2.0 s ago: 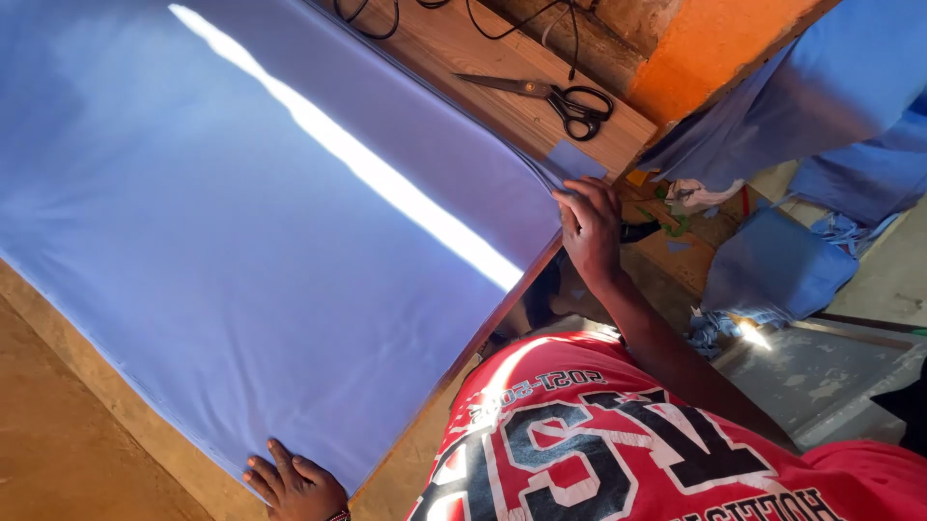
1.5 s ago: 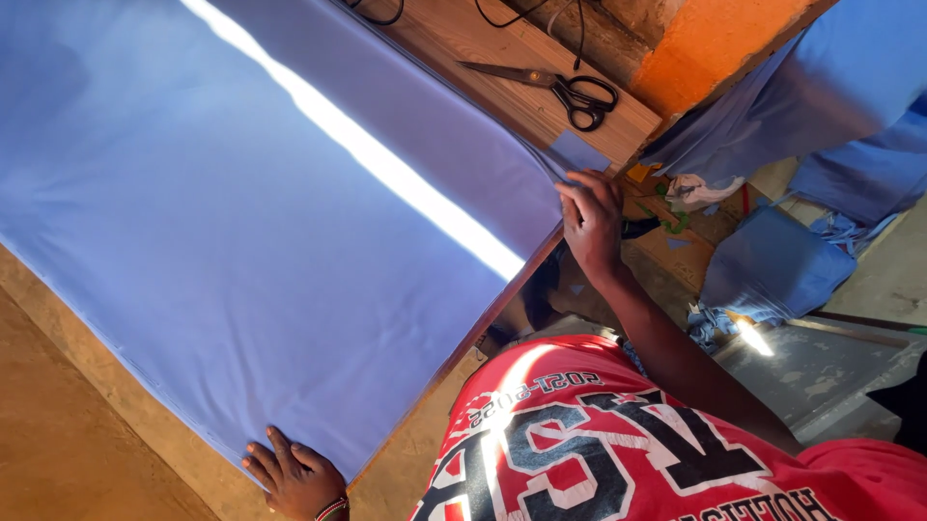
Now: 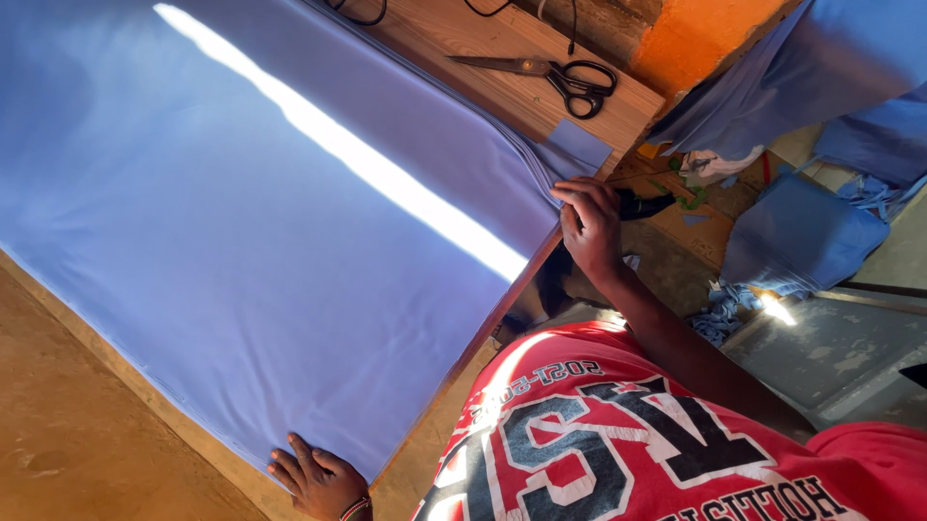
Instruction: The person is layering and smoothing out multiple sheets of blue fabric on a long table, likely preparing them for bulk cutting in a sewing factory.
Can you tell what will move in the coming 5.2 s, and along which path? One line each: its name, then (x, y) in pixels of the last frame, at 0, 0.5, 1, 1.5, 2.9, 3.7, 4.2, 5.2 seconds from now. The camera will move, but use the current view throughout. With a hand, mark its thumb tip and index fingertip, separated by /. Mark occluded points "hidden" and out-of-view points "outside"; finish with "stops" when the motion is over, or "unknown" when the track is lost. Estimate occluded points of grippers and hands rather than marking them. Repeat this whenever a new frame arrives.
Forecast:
stack of blue fabric sheets: (261, 203) (265, 219) (240, 262) (239, 278) (255, 264) (256, 248) (256, 231) (258, 257)
left hand: (313, 453)/(290, 436) (310, 453)/(289, 436) (293, 480)/(261, 483) (287, 506)/(296, 482) (297, 480)/(292, 477) (296, 484)/(301, 475) (299, 489)/(302, 478) (304, 501)/(312, 492)
right hand: (568, 196)/(552, 190) (597, 191)/(599, 165) (487, 195)/(473, 177) (498, 198)/(490, 174) (550, 196)/(571, 167) (552, 194)/(563, 163) (555, 190)/(565, 166) (571, 195)/(573, 182)

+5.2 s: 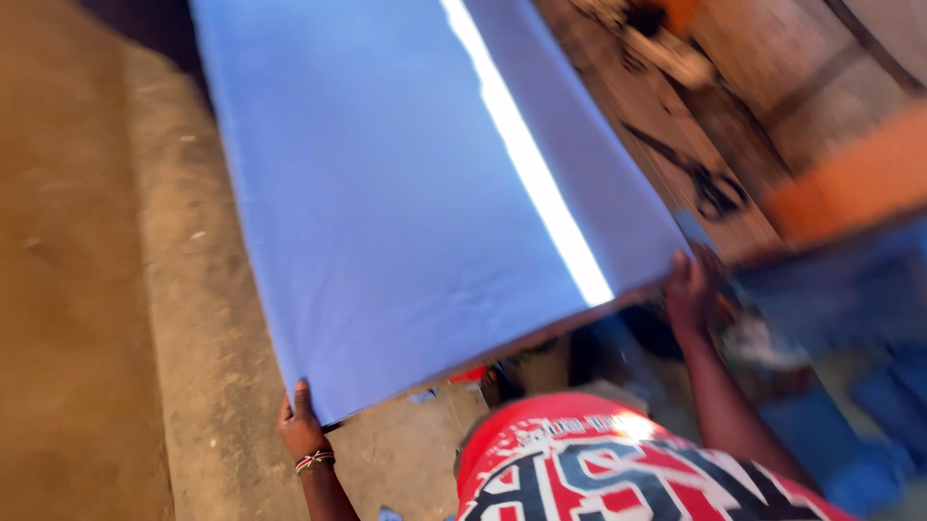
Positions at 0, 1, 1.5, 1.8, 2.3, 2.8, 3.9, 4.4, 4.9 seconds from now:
stack of blue fabric sheets: (420, 159) (428, 131) (419, 114) (412, 133) stops
blue fabric sheet: hidden outside outside outside outside outside (76, 379) (23, 449) outside
left hand: (299, 384)/(305, 385) (306, 380)/(307, 373) (296, 382)/(298, 376) (295, 394)/(293, 385) (206, 435)/(222, 415) outside outside/(247, 499) outside outside
right hand: (682, 255)/(686, 249) (578, 310)/(586, 308) unknown

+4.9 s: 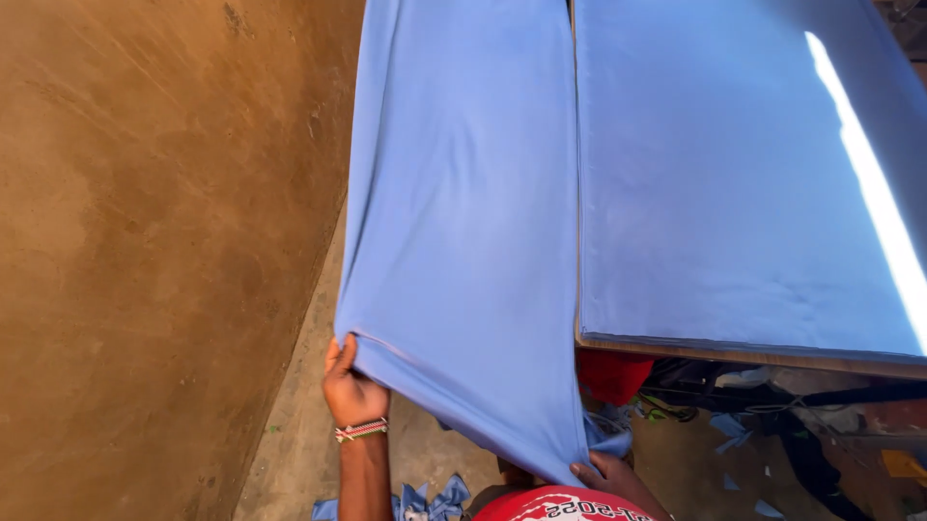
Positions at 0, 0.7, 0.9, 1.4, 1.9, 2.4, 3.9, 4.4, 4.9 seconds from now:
blue fabric sheet: (471, 203) (477, 173) (476, 181) (547, 200) (547, 190) (557, 194) (551, 194) (540, 237) (538, 248)
left hand: (354, 338)/(344, 333) (493, 333)/(498, 326) (508, 341)/(509, 343) (428, 295)/(453, 288) (538, 329)/(536, 325) (528, 346)/(524, 353) (583, 361)/(592, 368) (564, 360)/(574, 362) (560, 361)/(568, 363)
right hand: (569, 461)/(592, 478) (544, 377)/(545, 366) (510, 370)/(539, 376) (682, 318)/(683, 318) (596, 391)/(591, 397) (612, 376)/(616, 389) (598, 376)/(588, 374) (577, 373)/(579, 368) (571, 383)/(577, 382)

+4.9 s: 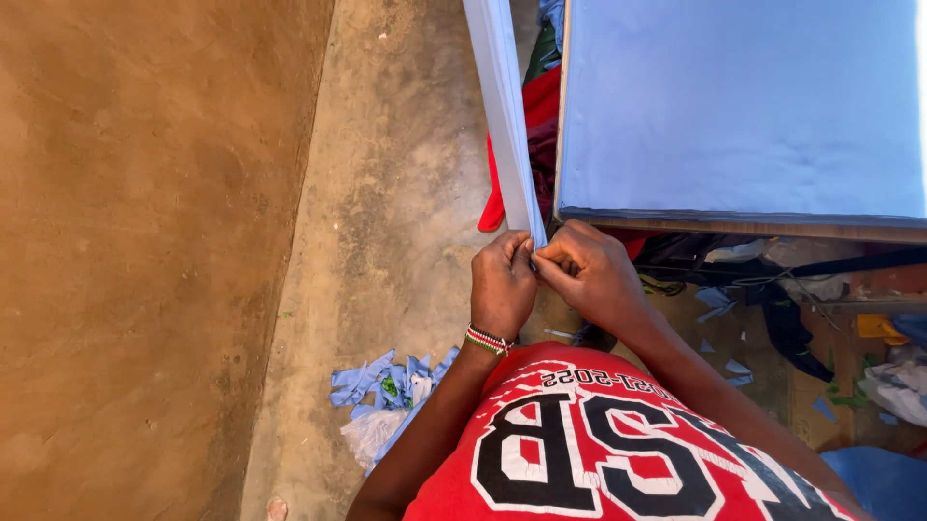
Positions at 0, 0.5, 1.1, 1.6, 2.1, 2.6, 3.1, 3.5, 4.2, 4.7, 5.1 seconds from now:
blue fabric sheet: (503, 109) (527, 95) (475, 74) outside outside (445, 2) outside outside outside outside outside
left hand: (528, 236)/(537, 238) (522, 235)/(525, 252) (428, 189)/(436, 242) unknown
right hand: (537, 258)/(543, 257) (531, 264)/(534, 273) (532, 235)/(536, 232) (469, 243)/(451, 239) (524, 214)/(524, 222) (705, 196)/(700, 198) outside outside outside outside outside

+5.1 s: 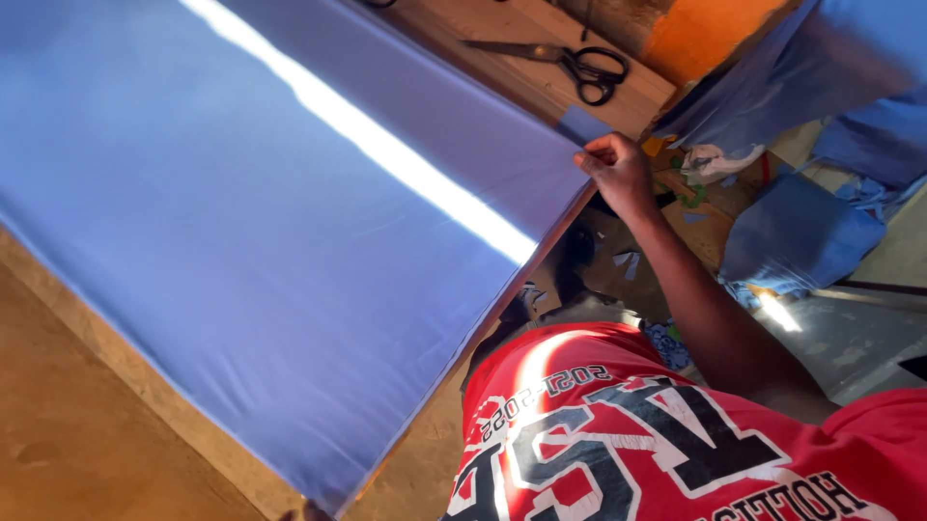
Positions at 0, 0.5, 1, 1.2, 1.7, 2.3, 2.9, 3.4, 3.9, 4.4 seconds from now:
stack of blue fabric sheets: hidden hidden hidden hidden (676, 39) (604, 37) (562, 60) (556, 62) (564, 22) (543, 5)
blue fabric sheet: (268, 195) (259, 172) (301, 121) (292, 126) (265, 145) (265, 150) (257, 153) stops
right hand: (574, 158)/(588, 150) (578, 161)/(598, 171) (580, 150)/(592, 175) (574, 143)/(584, 163) (563, 162)/(588, 173) (575, 143)/(575, 164) (576, 157)/(582, 159) (591, 124)/(614, 106) (554, 141)/(562, 113) (533, 148)/(537, 142)

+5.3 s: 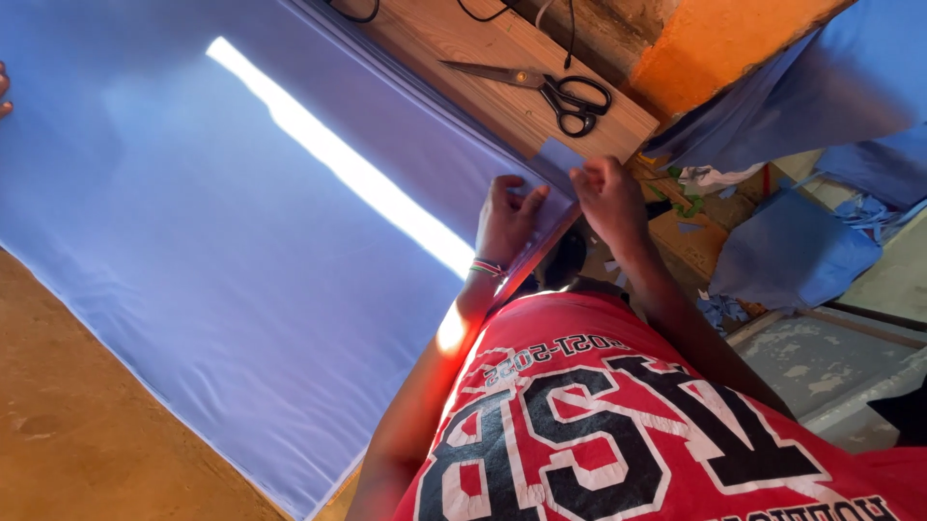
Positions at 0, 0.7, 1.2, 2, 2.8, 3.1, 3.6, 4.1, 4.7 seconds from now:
stack of blue fabric sheets: (500, 152) (470, 151) (454, 135) (458, 126) stops
blue fabric sheet: (246, 217) (238, 207) (224, 174) (244, 157) (246, 151) (249, 151) (249, 161) stops
left hand: (546, 187)/(521, 188) (502, 159)/(504, 196) (518, 188)/(494, 206) (513, 169)/(493, 189) (508, 166)/(489, 186) (506, 169)/(489, 182) (505, 176)/(488, 183) stops
right hand: (568, 173)/(579, 176) (514, 221)/(538, 227) (529, 197)/(525, 198) (523, 168)/(520, 167) (520, 171)/(524, 165) (524, 173)/(519, 167) (521, 173)/(520, 167) (525, 174)/(524, 164) (519, 177)/(521, 173)

